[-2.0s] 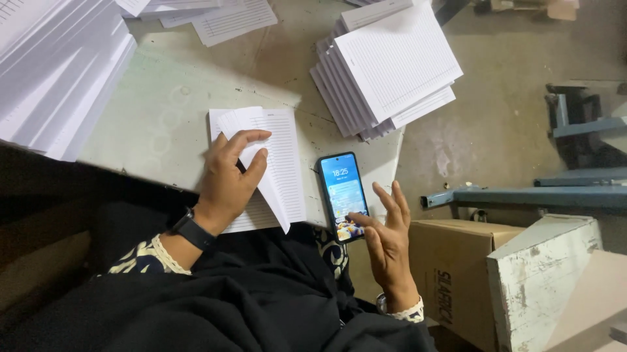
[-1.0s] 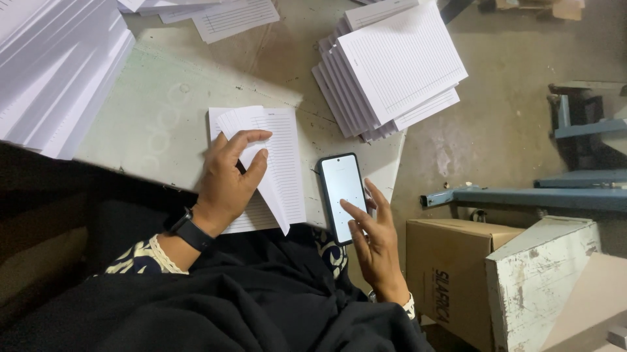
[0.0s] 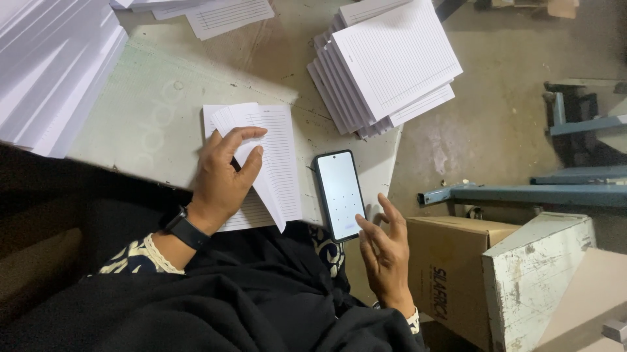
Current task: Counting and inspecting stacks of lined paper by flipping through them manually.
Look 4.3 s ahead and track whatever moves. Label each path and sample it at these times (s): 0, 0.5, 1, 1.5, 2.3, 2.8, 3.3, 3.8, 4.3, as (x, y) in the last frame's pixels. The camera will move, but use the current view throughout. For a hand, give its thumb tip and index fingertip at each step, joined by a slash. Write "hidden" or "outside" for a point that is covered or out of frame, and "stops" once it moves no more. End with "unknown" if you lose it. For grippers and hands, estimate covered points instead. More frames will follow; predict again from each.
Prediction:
black smartphone: (340, 195) (340, 195) (340, 195) (341, 194) (354, 194) stops
right hand: (362, 232)/(354, 221) (351, 216)/(341, 200) (362, 208)/(353, 190) (325, 234)/(367, 194) (373, 192)/(367, 170) (372, 203)/(353, 188) (381, 196)/(368, 175) (362, 191)/(349, 169) (386, 190)/(379, 171)

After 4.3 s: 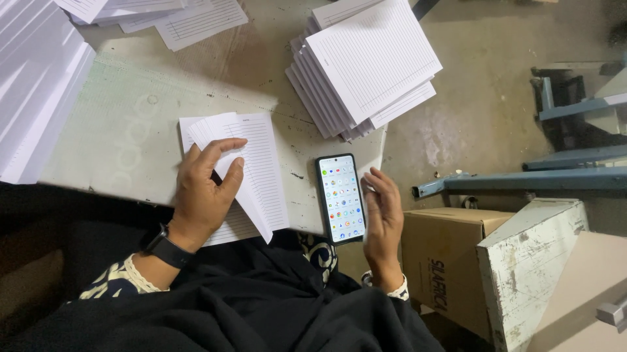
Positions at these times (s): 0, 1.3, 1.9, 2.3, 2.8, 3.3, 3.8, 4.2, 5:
right hand: (373, 194)/(365, 175) (386, 199)/(370, 186) (382, 198)/(365, 182) (351, 185)/(338, 169) (360, 187)/(356, 161) (363, 190)/(355, 173) stops

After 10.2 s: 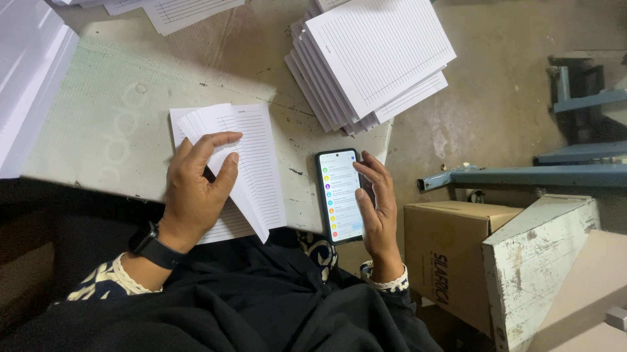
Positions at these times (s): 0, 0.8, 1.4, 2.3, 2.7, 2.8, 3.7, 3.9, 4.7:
right hand: (360, 189)/(355, 164) (360, 189)/(355, 164) (358, 189)/(349, 167) (360, 188)/(354, 163) (361, 188)/(354, 164) (361, 188)/(354, 164) (364, 189)/(355, 165) (371, 198)/(355, 180) (376, 216)/(357, 208)

